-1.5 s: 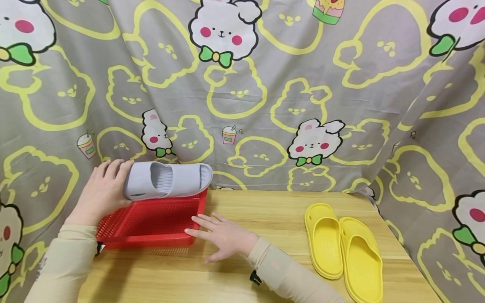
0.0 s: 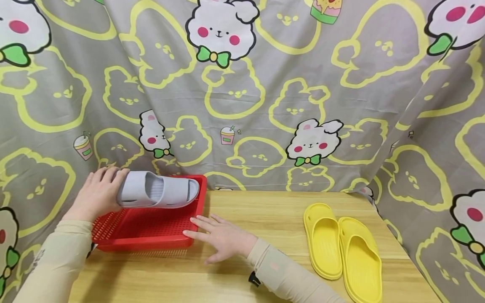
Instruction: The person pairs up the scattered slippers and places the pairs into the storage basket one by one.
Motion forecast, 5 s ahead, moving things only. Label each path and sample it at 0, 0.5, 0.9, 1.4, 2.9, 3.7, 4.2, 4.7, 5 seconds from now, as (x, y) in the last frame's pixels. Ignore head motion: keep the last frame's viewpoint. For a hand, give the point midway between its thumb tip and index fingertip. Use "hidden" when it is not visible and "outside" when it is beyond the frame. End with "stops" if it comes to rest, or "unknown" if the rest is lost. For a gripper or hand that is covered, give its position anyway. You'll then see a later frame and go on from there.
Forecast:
left hand: (122, 191) (129, 192) (130, 193) (133, 193) (142, 176) (141, 166) unknown

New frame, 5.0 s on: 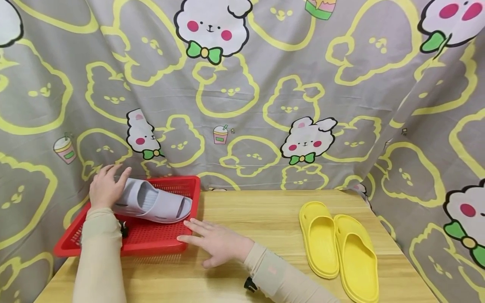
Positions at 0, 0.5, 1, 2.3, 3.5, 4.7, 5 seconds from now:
nested pair of gray slippers: (143, 199) (144, 200) (144, 202) (143, 205) (145, 205) (140, 209) (140, 209)
left hand: (122, 168) (127, 171) (126, 175) (117, 176) (127, 171) (142, 160) (146, 156)

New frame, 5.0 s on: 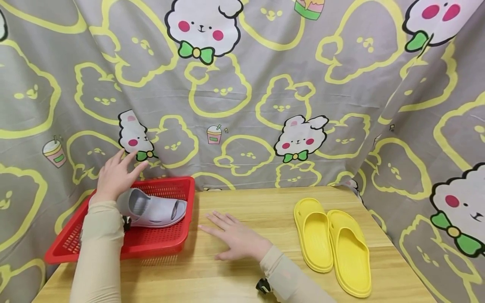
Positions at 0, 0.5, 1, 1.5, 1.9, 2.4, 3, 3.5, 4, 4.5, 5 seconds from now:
left hand: (139, 157) (149, 156) (162, 159) (177, 163) (187, 167) (202, 171) (222, 173) (234, 178) (245, 181) (255, 186) (268, 190)
right hand: (206, 245) (216, 242) (228, 236) (247, 231) (261, 227) (275, 224) (294, 218) (310, 216) (324, 216) (334, 214) (339, 214)

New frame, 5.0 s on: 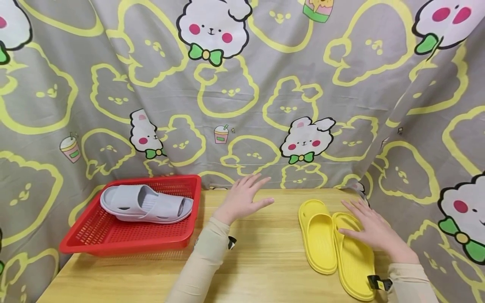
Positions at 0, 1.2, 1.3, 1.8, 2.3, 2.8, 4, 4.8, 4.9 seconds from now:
yellow slipper: (318, 237) (318, 237) (318, 237) (318, 237) (318, 237) (318, 237) (319, 229) (311, 228) (311, 228)
yellow slipper: (354, 255) (354, 255) (354, 255) (354, 255) (354, 255) (354, 255) (353, 238) stops
left hand: (273, 190) (293, 201) (296, 202) (307, 206) (318, 212) (323, 213) (321, 212) (309, 213) (307, 213)
right hand: (344, 216) (353, 223) (353, 225) (354, 228) (353, 229) (352, 228) (355, 221) stops

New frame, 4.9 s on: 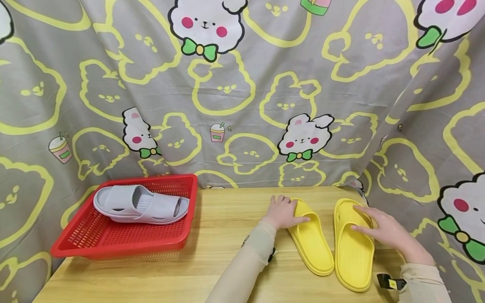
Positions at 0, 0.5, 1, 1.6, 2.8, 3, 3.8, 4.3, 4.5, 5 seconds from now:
yellow slipper: (309, 237) (306, 235) (304, 232) (301, 230) (291, 225) (289, 222) (283, 216) (281, 211) (279, 207) (273, 203)
yellow slipper: (354, 244) (353, 244) (353, 243) (353, 241) (348, 230) (347, 228) (344, 221) (341, 214) (340, 210) (334, 203)
left hand: (305, 212) (300, 213) (295, 209) (292, 208) (280, 203) (278, 201) (272, 196) (266, 192) (263, 191) (259, 189)

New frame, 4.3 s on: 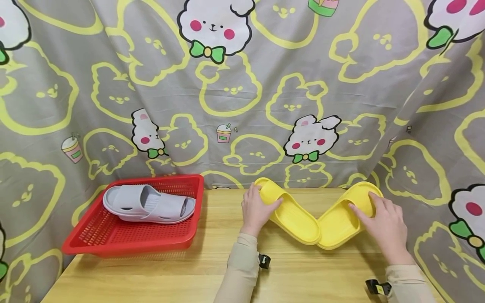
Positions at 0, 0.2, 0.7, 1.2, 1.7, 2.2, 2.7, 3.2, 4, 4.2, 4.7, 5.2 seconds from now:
yellow slipper: (287, 212) (285, 208) (279, 204) (275, 200) (273, 197) (276, 197) (282, 199) (288, 200) (294, 202) (295, 204) (297, 205) (300, 207)
yellow slipper: (349, 216) (347, 211) (341, 205) (335, 201) (331, 202) (328, 202) (330, 201) (335, 202) (342, 202) (344, 201) stops
left hand: (272, 193) (269, 191) (265, 189) (260, 188) (258, 187) (263, 189) (268, 191) (271, 190) (270, 190) (271, 191) (273, 196) (274, 199)
right hand: (364, 200) (363, 198) (356, 192) (348, 189) (346, 189) (344, 190) (345, 191) (351, 191) (357, 192) (358, 192) (359, 194) (360, 196)

